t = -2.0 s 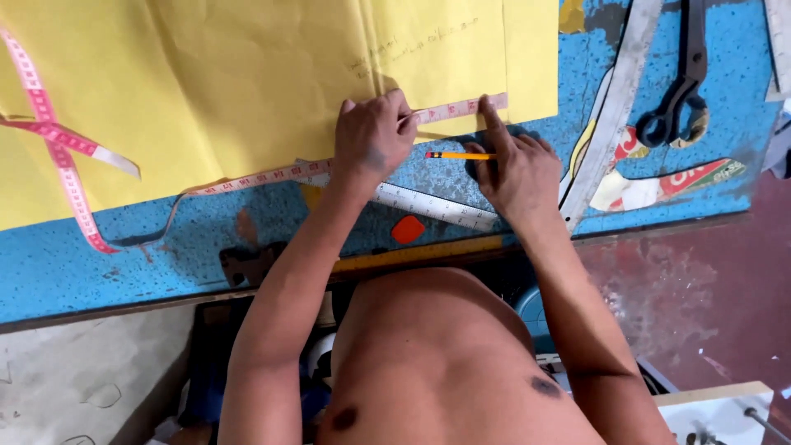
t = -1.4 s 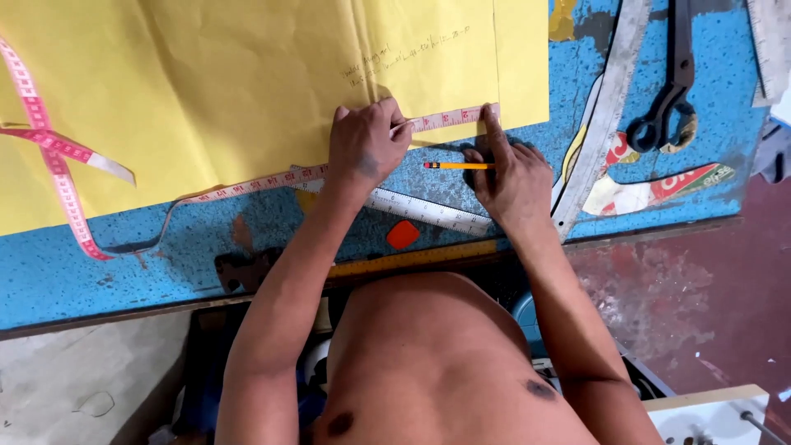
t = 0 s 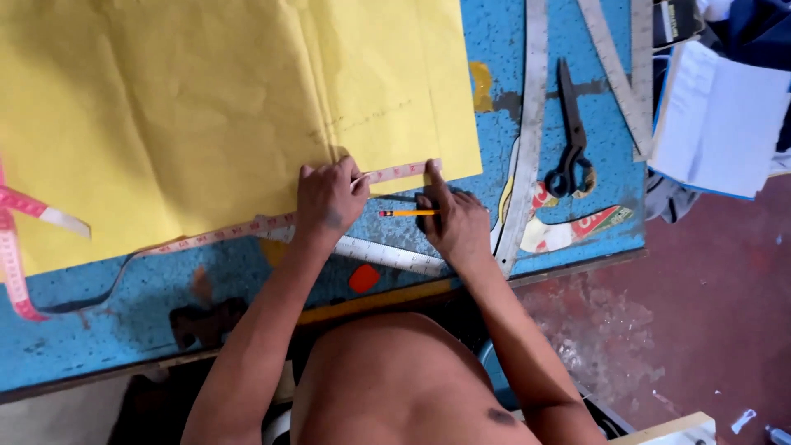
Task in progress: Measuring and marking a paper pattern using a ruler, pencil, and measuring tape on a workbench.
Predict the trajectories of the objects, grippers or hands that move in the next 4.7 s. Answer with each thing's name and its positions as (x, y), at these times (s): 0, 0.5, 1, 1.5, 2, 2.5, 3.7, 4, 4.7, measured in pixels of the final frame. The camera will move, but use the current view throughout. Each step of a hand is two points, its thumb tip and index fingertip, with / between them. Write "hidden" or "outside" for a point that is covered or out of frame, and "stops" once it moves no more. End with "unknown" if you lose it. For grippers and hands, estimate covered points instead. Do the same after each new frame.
pink measuring tape: (192, 242) (192, 242) (169, 252) (151, 263) (152, 262) (159, 258) (155, 263) (156, 261) (162, 259)
yellow pencil: (414, 213) (414, 213) (414, 213) (423, 204) (423, 207) (421, 209) (425, 231) (370, 259) (352, 268)
short steel ruler: (371, 253) (371, 253) (371, 253) (371, 253) (371, 253) (371, 253) (371, 253) (371, 253) (348, 265)
left hand: (370, 181)/(356, 186) (369, 181)/(355, 187) (328, 191)/(313, 194) (297, 196)/(285, 200) stops
right hand: (423, 200)/(430, 163) (423, 201)/(429, 165) (422, 202)/(426, 165) (426, 199)/(424, 169) (425, 199)/(421, 169) (428, 199)/(425, 168) (397, 212)/(372, 196) (348, 239)/(328, 232) (335, 257)/(318, 236)

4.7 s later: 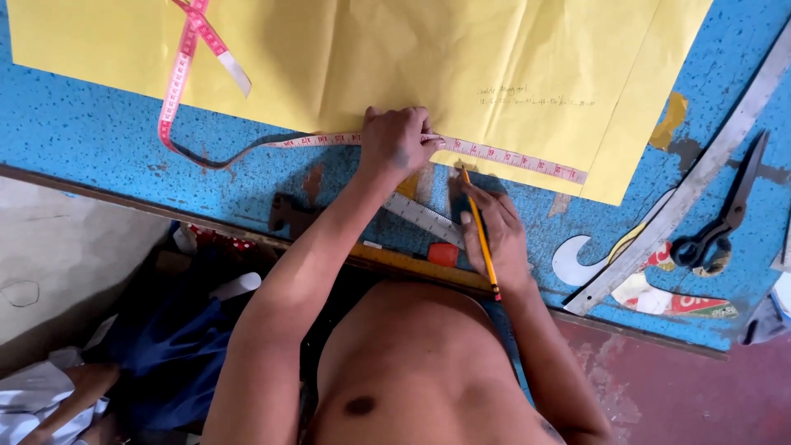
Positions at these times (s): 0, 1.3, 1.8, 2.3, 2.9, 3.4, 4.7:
right hand: (471, 215)/(461, 188) (478, 198)/(473, 171) (473, 198)/(471, 171) (473, 198)/(469, 171) (468, 200)/(466, 171) (468, 200)/(468, 170) (464, 207)/(471, 180)

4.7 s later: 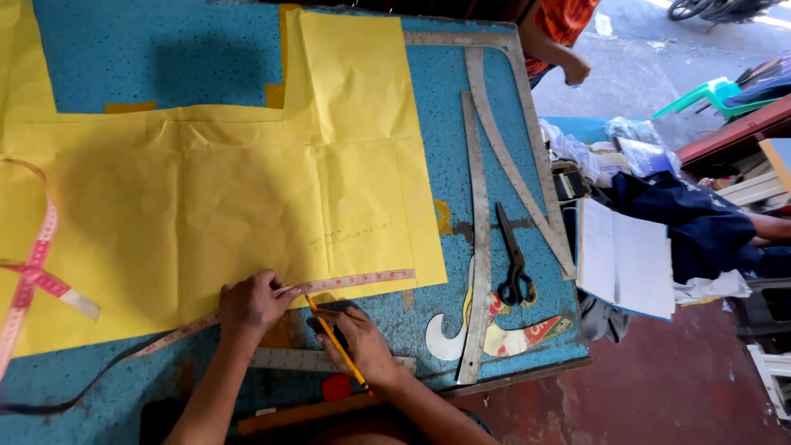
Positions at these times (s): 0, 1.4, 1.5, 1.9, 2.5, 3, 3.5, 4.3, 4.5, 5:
pink measuring tape: (154, 345) (151, 344) (151, 344) (148, 347) (150, 345) (141, 311) stops
yellow pencil: (337, 344) (324, 338) (328, 339) (331, 335) (330, 331) (320, 332) (311, 335) (178, 375) (173, 375) (170, 377)
left hand: (301, 288)/(279, 295) (291, 291)/(282, 295) (291, 290)/(281, 295) (291, 290)/(282, 295) (291, 291)/(278, 294) (144, 312)/(127, 317) (130, 316)/(115, 317) stops
right hand: (318, 336)/(316, 311) (311, 319)/(298, 307) (315, 321)/(303, 315) (316, 318)/(301, 309) (311, 311)/(303, 305) (300, 313)/(295, 307) (291, 310)/(290, 303) (165, 354)/(160, 333) (161, 351)/(154, 332) (162, 352)/(152, 337)

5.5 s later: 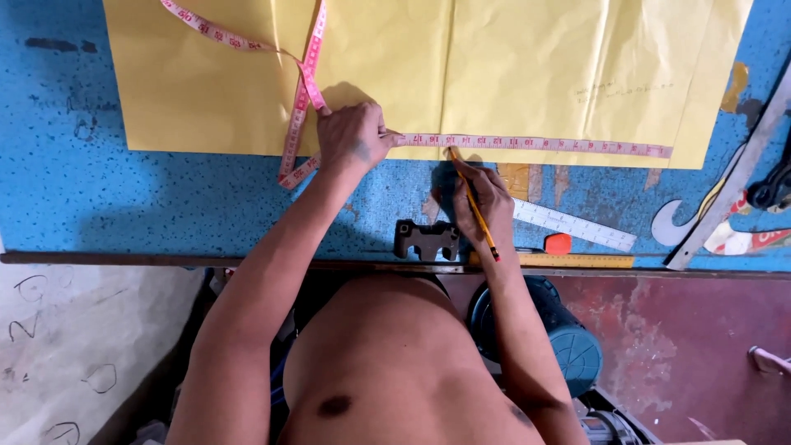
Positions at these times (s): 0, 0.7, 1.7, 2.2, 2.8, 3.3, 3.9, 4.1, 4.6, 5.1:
pink measuring tape: (410, 140) (348, 137) (261, 131) (270, 132) stops
yellow pencil: (475, 205) (475, 199) (475, 197) (400, 204) (329, 203) (322, 204) (300, 202) (294, 201) (296, 198) (307, 193)
left hand: (396, 140)/(384, 142) (329, 145)/(314, 140) (252, 131)/(237, 134) (250, 129)/(239, 133) (253, 129)/(237, 129) (258, 130)/(227, 134) (260, 133)/(230, 133) stops
right hand: (463, 180)/(452, 164) (464, 170)/(455, 157) (460, 164)/(452, 151) (382, 177)/(377, 159) (309, 185)/(302, 162) (303, 188)/(300, 159) (281, 187)/(274, 160) (276, 185)/(269, 158) (277, 181)/(269, 155) (287, 170)/(281, 149)

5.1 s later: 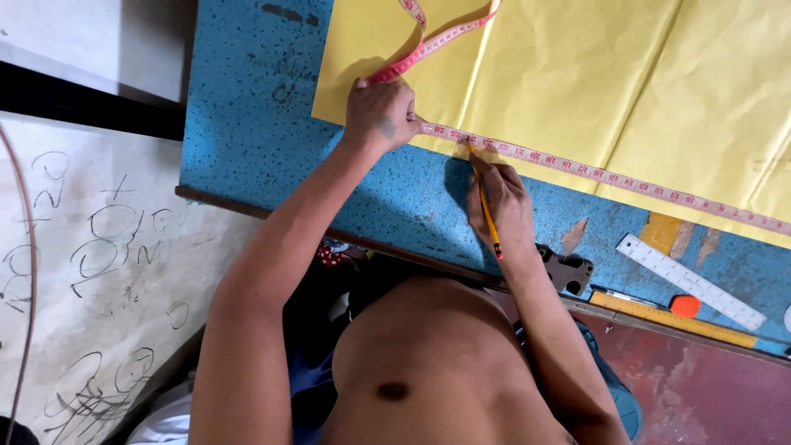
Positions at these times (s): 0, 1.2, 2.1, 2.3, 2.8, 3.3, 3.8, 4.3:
pink measuring tape: (439, 131) (404, 122) stops
yellow pencil: (486, 201) (455, 201) (454, 201) (446, 194) (452, 196) (440, 186) (455, 195) (459, 203)
left hand: (430, 131)/(403, 126) (394, 121)/(364, 116) stops
right hand: (474, 176)/(473, 154) (442, 180)/(438, 158) (439, 178)/(433, 159) (431, 174)/(428, 150) (435, 171)/(425, 155) (427, 168)/(421, 146) (440, 173)/(435, 153) (443, 175)/(435, 170)

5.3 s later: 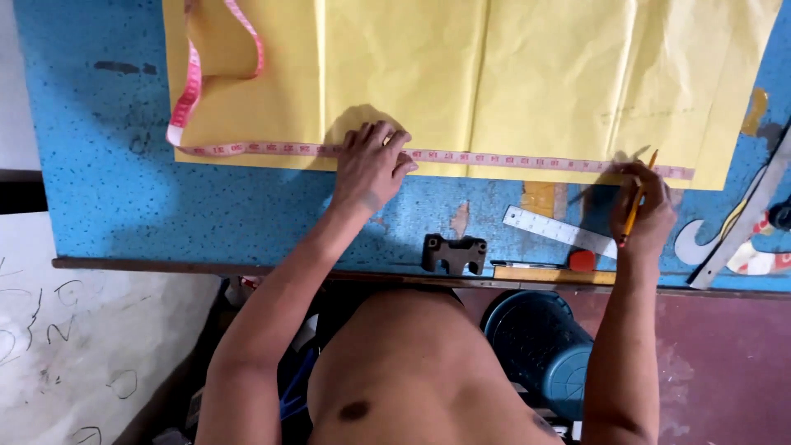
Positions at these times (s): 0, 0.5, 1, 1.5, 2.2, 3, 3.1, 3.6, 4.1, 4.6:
pink measuring tape: (315, 150) (335, 169) (450, 70) outside (518, 0) (487, 3) (478, 0) (461, 3) stops
yellow pencil: (637, 200) (645, 211) (684, 116) (704, 67) (706, 64) (716, 65) (719, 61) (649, 83) (645, 83) (654, 81)
left hand: (413, 166)/(404, 142) (412, 171)/(405, 154) (408, 74)/(407, 72) (576, 68)/(583, 19) (575, 69)/(580, 22) (576, 68)/(576, 20) stops
right hand: (634, 183)/(632, 165) (638, 197)/(642, 177) (676, 100)/(680, 79) (698, 45)/(712, 22) (699, 46)/(720, 23) (711, 38)/(717, 21) (708, 36)/(725, 19) (640, 58)/(637, 38) (641, 63)/(634, 40) (646, 63)/(637, 43)

